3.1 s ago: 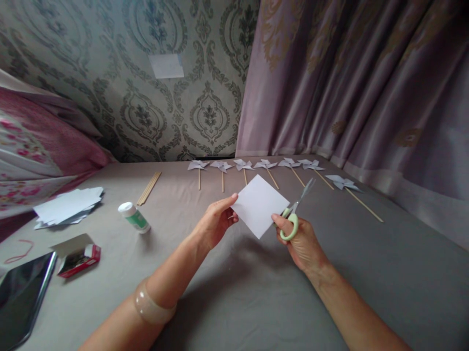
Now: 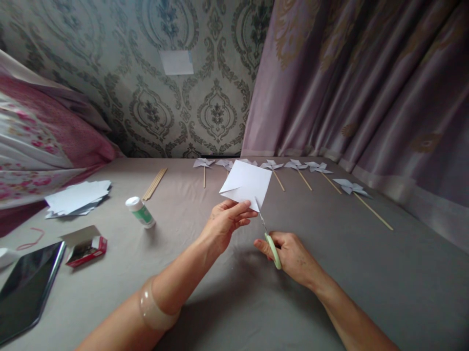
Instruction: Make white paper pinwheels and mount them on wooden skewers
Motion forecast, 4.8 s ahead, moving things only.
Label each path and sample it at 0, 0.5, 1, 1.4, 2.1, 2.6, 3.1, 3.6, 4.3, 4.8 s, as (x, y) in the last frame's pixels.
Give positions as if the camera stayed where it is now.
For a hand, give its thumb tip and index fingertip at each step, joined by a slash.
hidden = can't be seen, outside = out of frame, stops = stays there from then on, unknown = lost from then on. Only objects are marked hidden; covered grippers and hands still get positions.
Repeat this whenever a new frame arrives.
white paper square: (246, 183) (251, 186) (251, 186) (253, 186) (253, 186) (253, 186) (254, 185) (250, 192) (268, 202) (266, 200)
green-handled scissors: (267, 232) (268, 233) (268, 231) (268, 231) (269, 232) (268, 232) (267, 235) (304, 209) (306, 214) (303, 219)
left hand: (253, 202)/(247, 206) (257, 205)/(253, 207) (257, 205)/(254, 208) (258, 206)/(255, 208) (258, 207)/(255, 210) (258, 207)/(255, 210) (257, 206)/(253, 209) (241, 203)/(241, 202) (251, 204)/(251, 206) (268, 222)/(263, 221)
right hand: (253, 241)/(272, 257) (253, 241)/(271, 255) (254, 238)/(271, 253) (254, 238)/(271, 253) (255, 237)/(272, 254) (255, 237)/(273, 254) (253, 242)/(269, 255) (284, 210)/(283, 223) (282, 216)/(286, 223) (279, 215)/(281, 224)

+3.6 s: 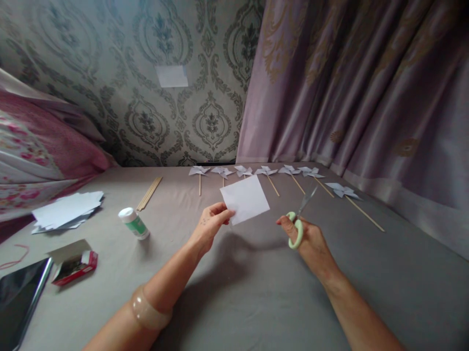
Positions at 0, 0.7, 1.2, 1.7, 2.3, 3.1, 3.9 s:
white paper square: (245, 199) (263, 209) (262, 206) (242, 188) stops
green-handled scissors: (298, 214) (300, 219) (298, 225) (263, 242) (263, 245) (263, 243) (263, 241)
left hand: (237, 211)/(238, 210) (247, 211)/(247, 213) (264, 229)/(259, 228) (245, 209)/(240, 211) (250, 213)/(247, 212) (250, 212)/(247, 212) (248, 211)/(244, 215)
right hand: (279, 217)/(280, 230) (277, 222)/(282, 230) (275, 222)/(278, 230) (253, 245)/(264, 267) (250, 251)/(266, 268) (249, 251)/(269, 267) (248, 248)/(270, 266)

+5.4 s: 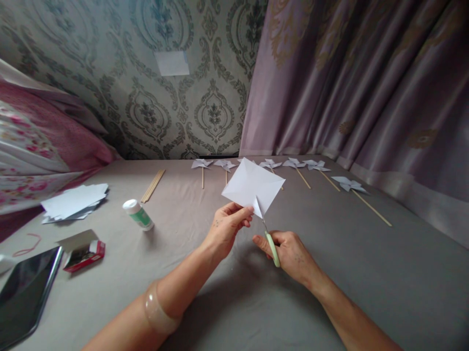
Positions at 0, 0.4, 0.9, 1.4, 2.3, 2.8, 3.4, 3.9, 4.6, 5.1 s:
white paper square: (254, 186) (253, 187) (252, 187) (245, 196) (246, 214) (250, 213) (253, 218) stops
green-handled scissors: (267, 231) (266, 232) (266, 234) (272, 257) (325, 266) (325, 273) (325, 273) (325, 273) (325, 273) hidden
green and white glue stick: (138, 214) (138, 214) (138, 214) (138, 214) (138, 214) (138, 214) (141, 216) (237, 192) (266, 204) (259, 204)
left hand: (257, 208)/(251, 213) (256, 210)/(251, 213) (255, 211)/(250, 214) (240, 212)/(237, 212) (232, 211)/(230, 222) (250, 236)/(250, 236) (249, 236)/(247, 242) (247, 235)/(247, 241) (246, 229)/(242, 228) (245, 231)/(243, 228)
right hand: (252, 239)/(273, 255) (252, 239)/(273, 256) (251, 240)/(271, 257) (265, 273)/(294, 276) (333, 279)/(353, 286) (265, 226)/(271, 230) (136, 230)/(137, 215) (232, 204)/(231, 197) (266, 208)/(264, 200) (258, 206)/(253, 194)

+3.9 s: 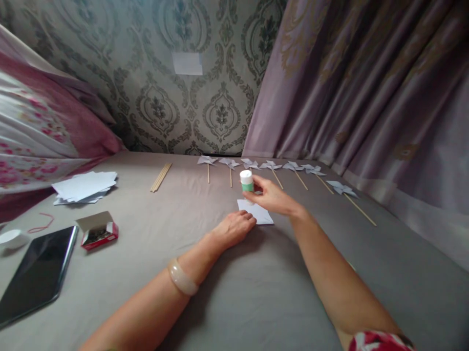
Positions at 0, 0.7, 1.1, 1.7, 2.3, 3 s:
green and white glue stick: (248, 184) (271, 198) (265, 198) (260, 201) stops
left hand: (252, 225)/(253, 230) (250, 221)/(247, 220) stops
right hand: (242, 195)/(240, 189) (271, 201)/(269, 194) (264, 199)/(259, 189) (259, 202)/(252, 187) (256, 202)/(252, 191) (257, 203)/(253, 192)

